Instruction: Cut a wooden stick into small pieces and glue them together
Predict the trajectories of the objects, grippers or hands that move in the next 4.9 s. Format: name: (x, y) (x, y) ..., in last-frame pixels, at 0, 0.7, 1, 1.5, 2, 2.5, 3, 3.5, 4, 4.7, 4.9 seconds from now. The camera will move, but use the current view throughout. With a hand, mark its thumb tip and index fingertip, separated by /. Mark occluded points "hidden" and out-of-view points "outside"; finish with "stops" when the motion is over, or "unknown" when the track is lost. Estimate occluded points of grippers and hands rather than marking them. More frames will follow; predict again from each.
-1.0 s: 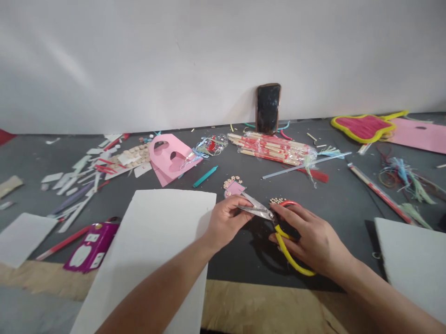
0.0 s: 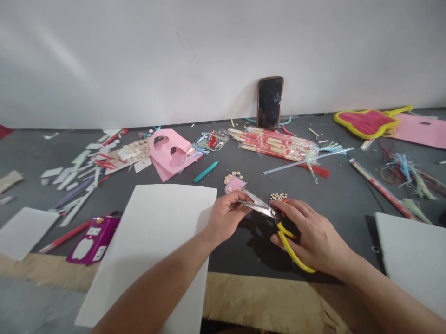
scissors with red and yellow handles: (278, 220) (280, 223) (279, 222) (280, 222) (281, 222) (282, 224) (282, 223) (283, 225) (281, 222) (283, 225) (284, 227)
short wooden stick: (252, 203) (253, 207) (253, 208) (254, 208) (255, 209) (255, 210) stops
left hand: (256, 204)/(252, 207) (260, 206)/(255, 212) (260, 209)/(256, 212) (258, 210)/(258, 210) (261, 212)/(257, 212) (262, 211)/(260, 216) (262, 213)/(260, 213) (264, 213)/(262, 218) stops
right hand: (274, 232)/(272, 204) (276, 231)/(273, 208) (271, 238)/(273, 207) (271, 242)/(271, 208) (272, 239)/(271, 207) (275, 234)/(272, 209) (270, 250)/(272, 206) (276, 237)/(274, 211) (271, 249)/(272, 207) (275, 236)/(274, 210) (275, 235)/(274, 211)

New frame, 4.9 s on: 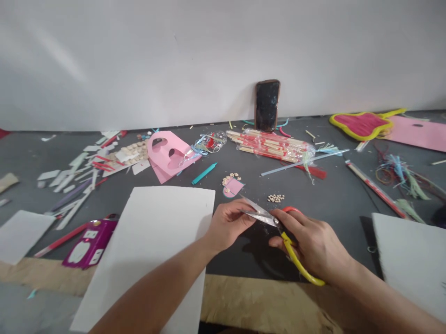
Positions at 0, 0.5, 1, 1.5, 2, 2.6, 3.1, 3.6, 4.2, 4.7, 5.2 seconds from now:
right hand: (272, 236)/(272, 212) (268, 253)/(271, 209) (272, 238)/(272, 211) (268, 248)/(271, 210) (270, 261)/(270, 210) (267, 244)/(271, 207) (273, 237)/(271, 212) (272, 238)/(271, 210) (269, 254)/(270, 210) (272, 238)/(271, 210) (269, 242)/(270, 209)

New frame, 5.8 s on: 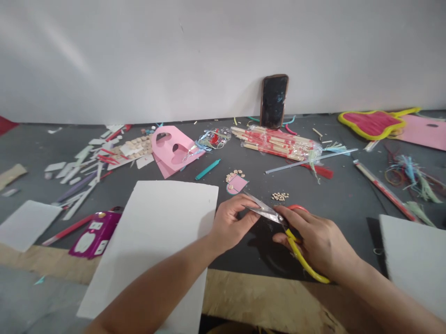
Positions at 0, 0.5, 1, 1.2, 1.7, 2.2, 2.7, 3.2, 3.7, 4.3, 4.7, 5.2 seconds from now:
right hand: (277, 234)/(277, 209) (275, 238)/(276, 209) (274, 240)/(276, 209) (278, 235)/(277, 211) (271, 253)/(275, 208) (278, 235)/(277, 210) (272, 245)/(276, 207) (271, 253)/(274, 207) (272, 246)/(275, 206) (278, 235)/(278, 213) (272, 247)/(276, 207) (271, 248)/(276, 206)

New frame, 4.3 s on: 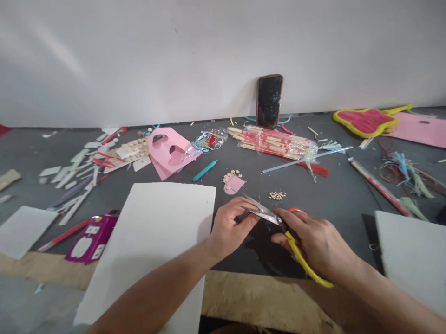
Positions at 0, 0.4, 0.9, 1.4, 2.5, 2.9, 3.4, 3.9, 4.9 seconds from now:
right hand: (275, 234)/(275, 212) (269, 245)/(273, 205) (268, 247)/(272, 205) (274, 235)/(274, 212) (274, 235)/(275, 213) (269, 246)/(272, 207) (272, 239)/(273, 210) (269, 248)/(272, 210) (272, 239)/(273, 212)

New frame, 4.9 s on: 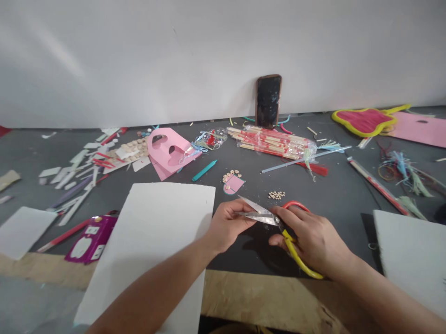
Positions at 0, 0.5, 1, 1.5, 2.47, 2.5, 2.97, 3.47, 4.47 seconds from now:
scissors with red and yellow handles: (282, 225) (281, 225) (281, 225) (280, 224) (314, 193) (315, 192) (324, 196) stops
left hand: (263, 217)/(259, 218) (263, 215)/(259, 219) (257, 216)/(257, 217) (260, 212)/(256, 219) (265, 211)/(266, 214) (266, 209)/(267, 212) (253, 181)/(255, 183) unknown
right hand: (271, 239)/(272, 211) (268, 258)/(271, 209) (268, 246)/(271, 209) (273, 234)/(274, 214) (324, 201)/(324, 188) (327, 201)/(327, 189) (362, 234)/(353, 212) unknown

